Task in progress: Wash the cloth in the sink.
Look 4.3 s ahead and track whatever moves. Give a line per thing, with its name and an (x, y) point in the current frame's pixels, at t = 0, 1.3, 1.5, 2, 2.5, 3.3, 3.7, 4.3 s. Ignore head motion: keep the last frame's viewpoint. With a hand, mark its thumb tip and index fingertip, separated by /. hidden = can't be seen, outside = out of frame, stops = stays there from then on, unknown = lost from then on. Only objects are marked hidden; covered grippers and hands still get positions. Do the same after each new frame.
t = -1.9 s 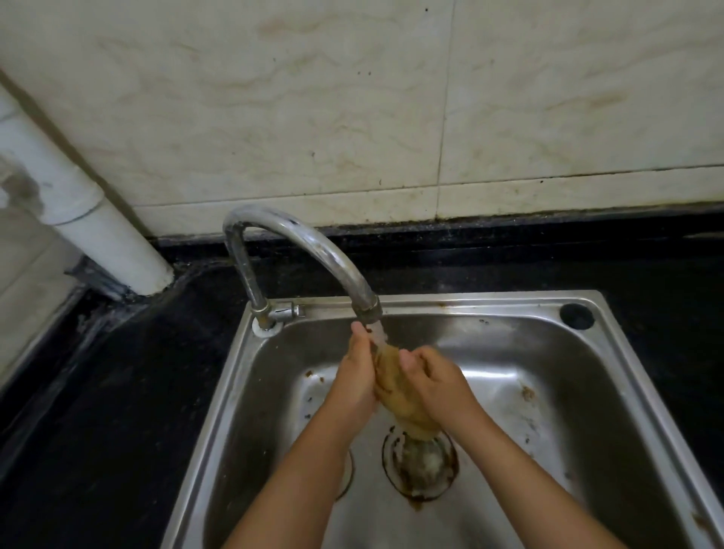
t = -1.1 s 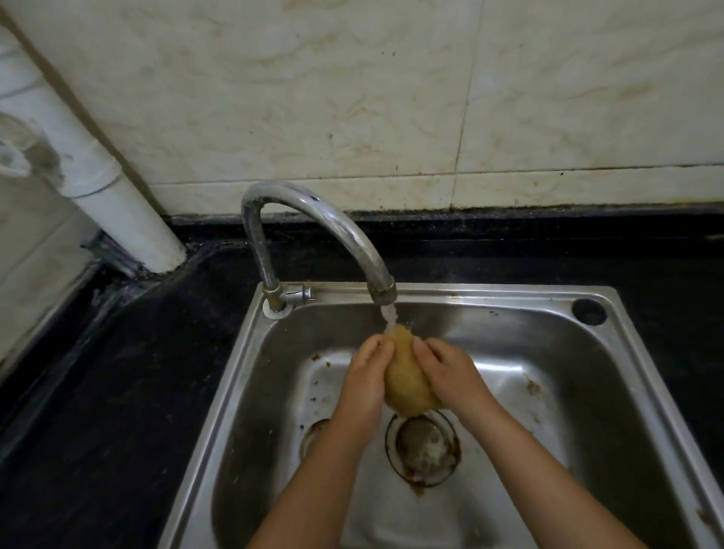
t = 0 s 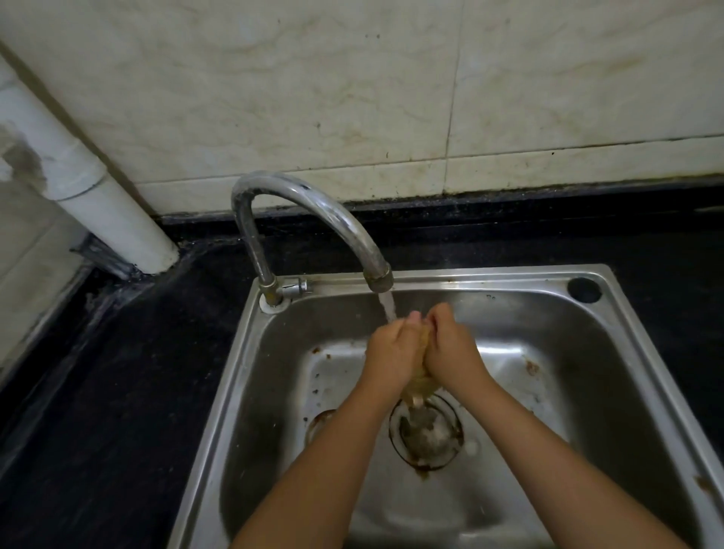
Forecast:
yellow cloth: (422, 364) (419, 345) (395, 348) (404, 343) (401, 352) (412, 349) (394, 335) (390, 343)
left hand: (410, 306)/(428, 332) (387, 301)/(416, 308) (363, 296)/(393, 308) (377, 318)/(390, 326) (374, 299)/(396, 321) (398, 302)/(417, 313) (368, 298)/(383, 310) (373, 326)/(374, 315)
right hand: (416, 315)/(423, 322) (416, 288)/(415, 325) (389, 304)/(384, 342) (412, 293)/(402, 300) (404, 342)/(404, 356) (415, 301)/(418, 324) (384, 313)/(401, 337) (391, 337)/(398, 329)

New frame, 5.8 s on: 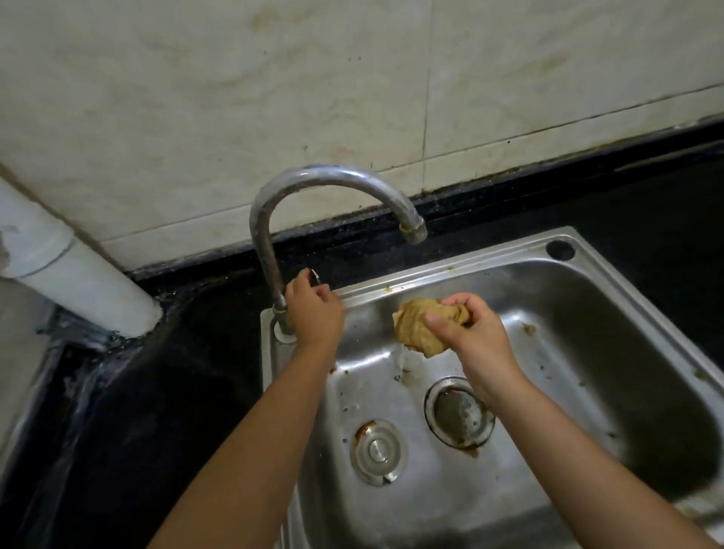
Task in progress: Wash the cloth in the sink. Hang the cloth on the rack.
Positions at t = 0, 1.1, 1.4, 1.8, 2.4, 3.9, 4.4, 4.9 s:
yellow cloth: (425, 325) (471, 434) (482, 431) (468, 408) (480, 442) (496, 452) (554, 367) (577, 267)
chrome faucet handle: (313, 281) (332, 308) stops
left hand: (323, 284)/(305, 266) (479, 452)/(462, 425) (484, 437)/(457, 427) (479, 409)/(476, 414) (480, 457)/(458, 419) (489, 456)/(470, 437) (491, 345)/(510, 335) (518, 252)/(534, 222)
right hand: (422, 316)/(437, 307) (476, 434)/(476, 421) (499, 469)/(484, 457) (493, 399)/(471, 358) (513, 473)/(491, 475) (494, 481)/(498, 455) (559, 402)/(562, 355) (570, 356)/(621, 291)

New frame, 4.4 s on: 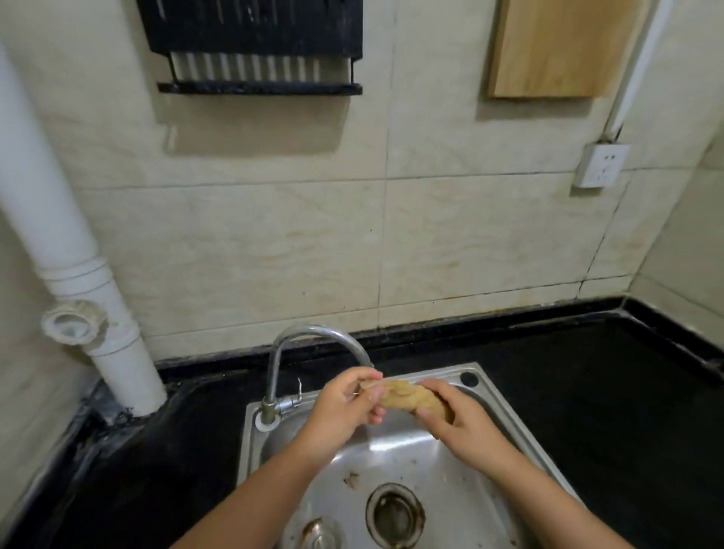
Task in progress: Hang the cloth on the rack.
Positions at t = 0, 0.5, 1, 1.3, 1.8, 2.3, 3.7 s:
yellow cloth: (405, 397) (406, 349) (380, 391) (399, 390) (415, 388) (415, 397) (326, 44)
left hand: (381, 388)/(388, 382) (387, 341)/(392, 330) (386, 366)/(391, 357) (379, 368)/(378, 363) (419, 390)/(400, 371) (401, 387)/(400, 390) (305, 23)/(306, 39)
right hand: (404, 412)/(407, 390) (398, 383)/(420, 359) (407, 363)/(408, 351) (398, 377)/(414, 372) (413, 364)/(420, 335) (424, 378)/(420, 379) (341, 41)/(334, 71)

